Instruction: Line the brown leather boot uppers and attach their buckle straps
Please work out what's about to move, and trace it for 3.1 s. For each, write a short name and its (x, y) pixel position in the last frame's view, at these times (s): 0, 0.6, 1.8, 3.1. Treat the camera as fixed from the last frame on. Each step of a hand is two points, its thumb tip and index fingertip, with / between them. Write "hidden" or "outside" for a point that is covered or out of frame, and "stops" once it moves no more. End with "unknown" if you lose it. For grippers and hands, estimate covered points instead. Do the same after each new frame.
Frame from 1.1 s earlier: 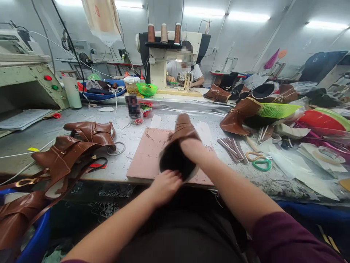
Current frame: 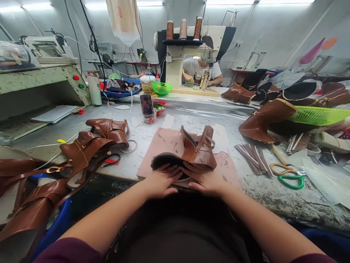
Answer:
left hand: (177, 189)/(182, 174) (164, 159)/(159, 142) (175, 166)/(175, 159) (177, 174)/(184, 165)
right hand: (189, 184)/(182, 168) (197, 174)/(193, 163) (184, 177)/(179, 162) (200, 191)/(189, 187)

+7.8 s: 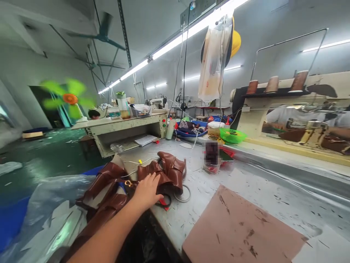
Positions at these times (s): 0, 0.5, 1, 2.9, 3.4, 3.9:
brown leather boot upper with loose strap: (155, 178) (169, 212) outside hidden hidden outside
left hand: (160, 195)/(161, 176) (151, 221)/(163, 205) unknown

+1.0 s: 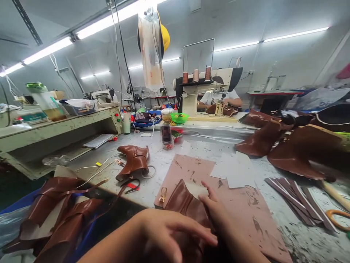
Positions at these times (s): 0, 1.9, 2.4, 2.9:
brown leather boot upper with loose strap: (185, 206) hidden hidden (182, 213)
right hand: (198, 193)/(200, 180) (349, 191)/(349, 189) unknown

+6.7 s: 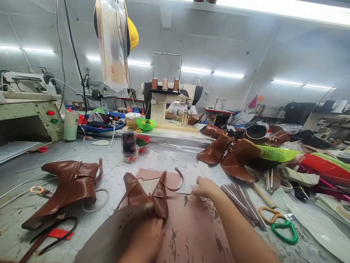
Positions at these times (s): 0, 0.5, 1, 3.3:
brown leather boot upper with loose strap: (139, 208) (142, 207) (142, 207) (155, 201)
left hand: (162, 232)/(165, 235) (207, 209)/(199, 184) (213, 208)/(201, 192) outside/(157, 228)
right hand: (193, 188)/(196, 186) (201, 186)/(202, 184) (217, 143)/(216, 141) (177, 222)/(168, 199)

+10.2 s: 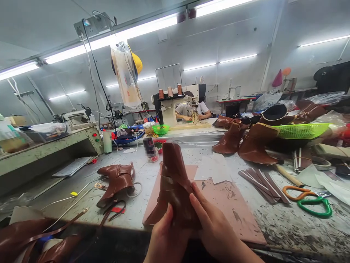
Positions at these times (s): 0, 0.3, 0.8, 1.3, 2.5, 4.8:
brown leather boot upper with loose strap: (175, 188) (174, 189) (178, 198) hidden (185, 195) (187, 231)
left hand: (175, 203)/(182, 193) (174, 200)/(182, 190) (188, 201)/(191, 193) unknown
right hand: (199, 213)/(191, 197) (194, 211)/(190, 192) (196, 200)/(186, 186) (233, 171)/(233, 169) (194, 199)/(191, 204) unknown

